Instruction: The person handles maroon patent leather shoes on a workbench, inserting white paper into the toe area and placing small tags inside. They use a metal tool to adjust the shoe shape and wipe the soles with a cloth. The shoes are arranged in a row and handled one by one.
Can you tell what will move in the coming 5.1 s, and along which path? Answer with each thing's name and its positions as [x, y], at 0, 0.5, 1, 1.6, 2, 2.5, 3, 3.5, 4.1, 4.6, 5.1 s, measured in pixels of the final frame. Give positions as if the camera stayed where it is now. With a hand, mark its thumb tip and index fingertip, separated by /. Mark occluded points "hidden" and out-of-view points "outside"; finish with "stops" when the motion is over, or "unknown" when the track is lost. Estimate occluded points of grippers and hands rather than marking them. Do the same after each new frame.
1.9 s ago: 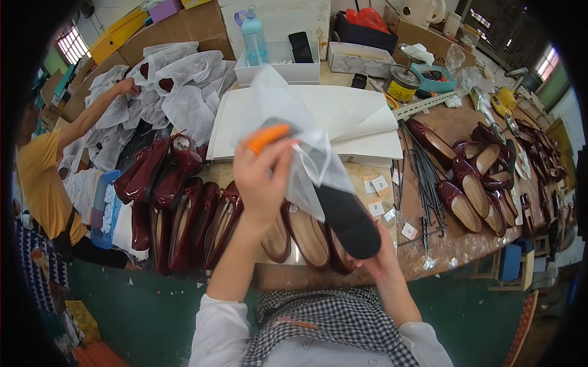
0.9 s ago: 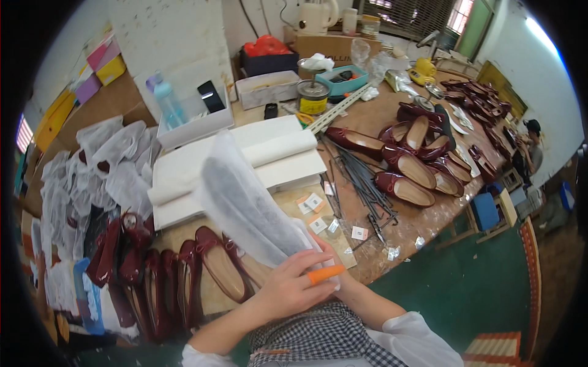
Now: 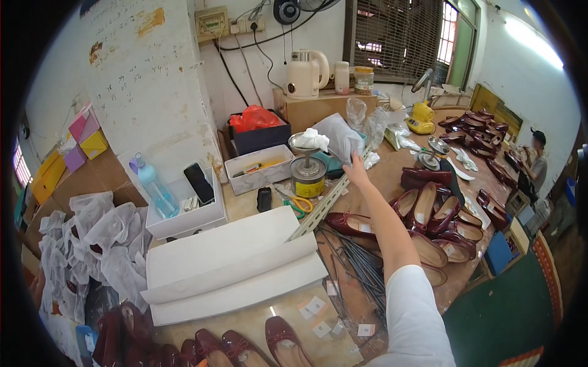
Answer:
white translucent shoe bag: [339, 138] [347, 148] stops
white stuffing paper sheet: [234, 266] [234, 266] [218, 280] outside [260, 348] [235, 348] [236, 349] [236, 349] [236, 349] [225, 346] [214, 343]
maroon patent flat with tan insole: [213, 349] [224, 362] outside outside outside [242, 363] [246, 360] [246, 360] [246, 360] [229, 358] [228, 366]
maroon patent flat with tan insole: [288, 346] [288, 346] [315, 342] [310, 348] stops
left hand: outside/[217, 365] outside/[219, 366] [213, 259]/[199, 243] outside outside outside outside [228, 366]/[220, 356] [227, 366]/[219, 357] [218, 364]/[215, 356] outside/[227, 360]
right hand: [347, 164]/[353, 151] [341, 320]/[335, 309] [334, 349]/[333, 328] outside/[289, 365] [270, 361]/[257, 345] [238, 342]/[233, 327] [330, 318]/[329, 306] [368, 316]/[377, 311] [366, 316]/[373, 310] [368, 285]/[377, 272] [371, 282]/[380, 271]

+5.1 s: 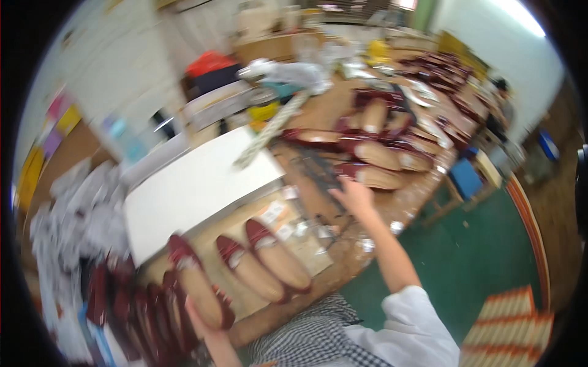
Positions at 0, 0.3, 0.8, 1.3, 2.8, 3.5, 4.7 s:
maroon patent flat with tan insole: [199, 281] [200, 277] [205, 274] [208, 276] [191, 304] stops
maroon patent flat with tan insole: [252, 269] [252, 269] [252, 269] [252, 269] [214, 270] [233, 276] [224, 287]
thin dark shoe support rod: hidden [311, 191] [217, 272] [212, 280] [195, 314] hidden hidden
left hand: [182, 297]/[204, 286] [189, 297]/[202, 279] [196, 297]/[202, 280] [203, 307]/[215, 287] [195, 289]/[206, 271] [223, 288]/[218, 276] [212, 304]/[208, 288]
right hand: [331, 190]/[339, 180] [327, 216]/[324, 204] [238, 293]/[227, 279] [221, 299]/[215, 285] [251, 294]/[240, 277] [252, 284]/[242, 266] [364, 221]/[369, 206]

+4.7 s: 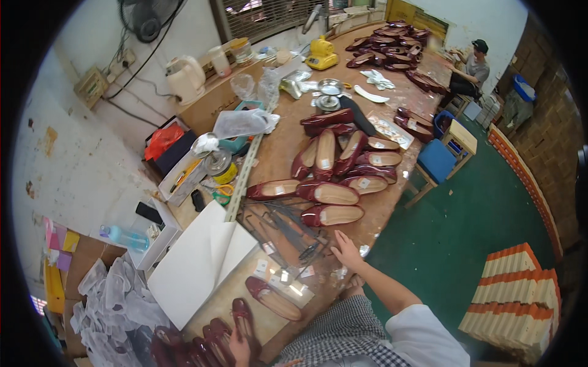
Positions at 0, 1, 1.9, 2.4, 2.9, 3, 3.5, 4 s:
maroon patent flat with tan insole: hidden [423, 83] [423, 83] [423, 83] [423, 83] [425, 83] [426, 71] [426, 71]
left hand: [241, 337]/[234, 327] [368, 206]/[368, 203] [411, 161]/[403, 167] [410, 159]/[400, 161] [408, 167]/[398, 164] [408, 167]/[397, 165] [407, 169]/[397, 167] [410, 163]/[400, 162]
right hand: [334, 249]/[337, 234] [432, 283]/[430, 284] [440, 138]/[438, 137] [422, 95]/[422, 91] [429, 96]/[429, 92] [433, 97]/[432, 93] [436, 94]/[436, 92] [431, 99]/[432, 97]

